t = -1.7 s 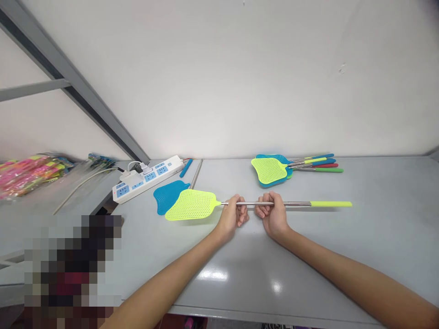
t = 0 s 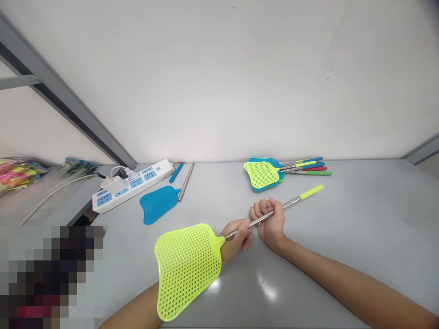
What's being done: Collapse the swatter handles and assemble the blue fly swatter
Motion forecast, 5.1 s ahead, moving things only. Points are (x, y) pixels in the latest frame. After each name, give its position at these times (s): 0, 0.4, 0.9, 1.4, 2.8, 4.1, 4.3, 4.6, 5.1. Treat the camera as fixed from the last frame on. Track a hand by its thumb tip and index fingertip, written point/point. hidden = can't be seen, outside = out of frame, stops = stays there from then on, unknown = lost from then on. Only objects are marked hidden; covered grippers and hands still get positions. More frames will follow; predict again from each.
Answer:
neon yellow telescopic fly swatter: (248, 225) (247, 225) (244, 230) (237, 220) (240, 205) (239, 206) (238, 206) (239, 206) (245, 205)
left hand: (248, 219)/(245, 241) (244, 218)/(239, 239) (244, 222)/(239, 243) (240, 213)/(238, 234) (225, 196)/(223, 215) (228, 194)/(226, 214) (230, 196)/(226, 215) (226, 192)/(225, 214) (248, 217)/(252, 227)
right hand: (270, 198)/(270, 215) (268, 205)/(269, 224) (259, 211)/(262, 230) (252, 202)/(255, 222) (254, 193)/(256, 218) (245, 204)/(256, 220) (245, 205)/(256, 221) (244, 203)/(254, 222) (248, 199)/(253, 220)

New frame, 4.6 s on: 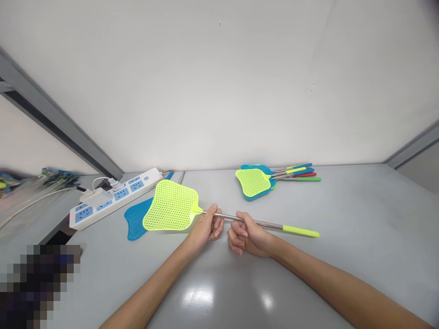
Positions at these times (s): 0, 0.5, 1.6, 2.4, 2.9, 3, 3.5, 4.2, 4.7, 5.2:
neon yellow telescopic fly swatter: (230, 218) (237, 215) (232, 228) (232, 223) (235, 225) (236, 226) (232, 226) (233, 232) (237, 231) (238, 226)
left hand: (217, 203)/(217, 226) (240, 230)/(243, 241) (218, 231)/(222, 238) (228, 227)/(222, 234) (228, 229)/(220, 239) (226, 229)/(219, 240) (219, 227)/(215, 240) (223, 231)/(221, 244) (225, 235)/(223, 246) (226, 233)/(218, 242)
right hand: (236, 214)/(246, 234) (240, 209)/(245, 231) (235, 220)/(247, 244) (236, 216)/(247, 239) (242, 214)/(254, 234) (242, 215)/(255, 234) (247, 212)/(254, 235) (247, 214)/(251, 239) (244, 213)/(249, 242) (245, 210)/(253, 230)

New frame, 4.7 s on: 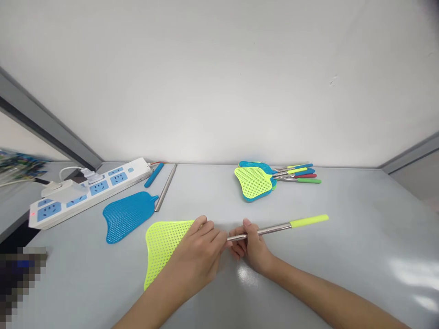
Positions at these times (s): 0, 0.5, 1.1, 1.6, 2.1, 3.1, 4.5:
neon yellow telescopic fly swatter: (235, 238) (236, 233) (235, 229) (235, 230) (239, 235) (238, 239) (224, 219)
left hand: (222, 243)/(219, 256) (223, 241)/(214, 250) (218, 236)/(212, 246) (220, 236)/(218, 246) (225, 242)/(221, 252) (226, 245)/(225, 258) (215, 226)/(206, 237)
right hand: (244, 218)/(247, 250) (244, 214)/(253, 237) (257, 210)/(261, 231) (257, 210)/(261, 231) (263, 212)/(264, 235) (255, 216)/(257, 241) (253, 196)/(261, 209)

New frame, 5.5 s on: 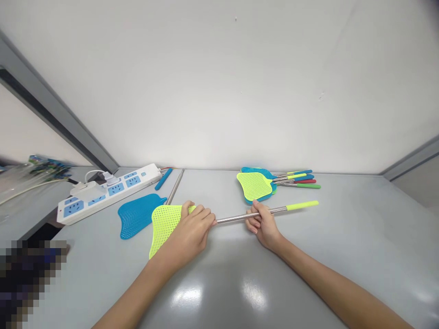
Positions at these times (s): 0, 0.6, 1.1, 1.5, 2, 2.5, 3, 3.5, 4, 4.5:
neon yellow telescopic fly swatter: (232, 218) (232, 218) (234, 217) (227, 213) (229, 218) (227, 220) (226, 217) (225, 223) (222, 226) (222, 227)
left hand: (211, 221)/(211, 233) (214, 222)/(213, 232) (219, 222)/(219, 227) (212, 217)/(217, 222) (222, 224)/(219, 230) (220, 224)/(214, 232) (221, 222)/(215, 228) (223, 229)/(217, 235) stops
right hand: (255, 201)/(263, 220) (255, 200)/(262, 220) (253, 200)/(261, 219) (275, 195)/(275, 213) (272, 195)/(274, 210) (274, 198)/(272, 215) (298, 190)/(295, 204) (292, 192)/(296, 205) (282, 196)/(288, 208) (281, 198)/(286, 211)

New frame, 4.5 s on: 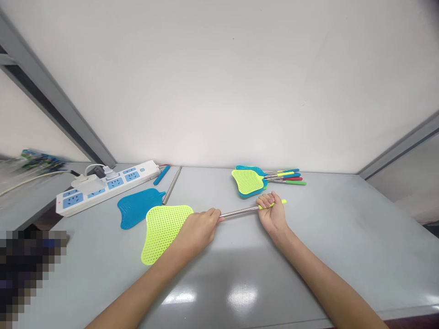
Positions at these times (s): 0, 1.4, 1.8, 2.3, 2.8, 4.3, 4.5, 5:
left hand: (221, 218)/(215, 226) (219, 216)/(227, 207) (222, 219)/(229, 214) (224, 223)/(226, 221) (223, 220)/(226, 218) (222, 218)/(216, 228) (222, 220)/(218, 230) (224, 218)/(218, 225)
right hand: (270, 191)/(275, 203) (272, 191)/(269, 199) (279, 190)/(275, 202) (273, 198)/(271, 210) (268, 196)/(265, 207) (270, 200)/(266, 209) (270, 202)/(264, 211) (264, 197)/(258, 203)

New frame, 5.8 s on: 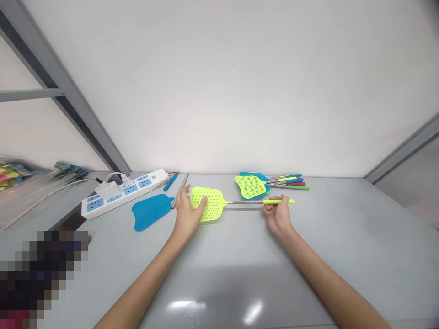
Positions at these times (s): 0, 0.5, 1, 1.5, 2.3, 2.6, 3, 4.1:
neon yellow telescopic fly swatter: (237, 203) (241, 209) (246, 219) (242, 215) (245, 214) (245, 215) (240, 208) (273, 185)
left hand: (205, 196)/(190, 184) (216, 205)/(218, 204) (223, 213)/(226, 214) (221, 208)/(223, 208) (225, 207)/(225, 208) (226, 207)/(225, 208) (216, 202)/(218, 201) (220, 207)/(227, 210)
right hand: (281, 195)/(275, 199) (283, 195)/(285, 205) (281, 199)/(284, 213) (276, 201)/(279, 215) (278, 200)/(282, 213) (277, 200)/(281, 213) (259, 197)/(256, 201) (276, 185)/(275, 187)

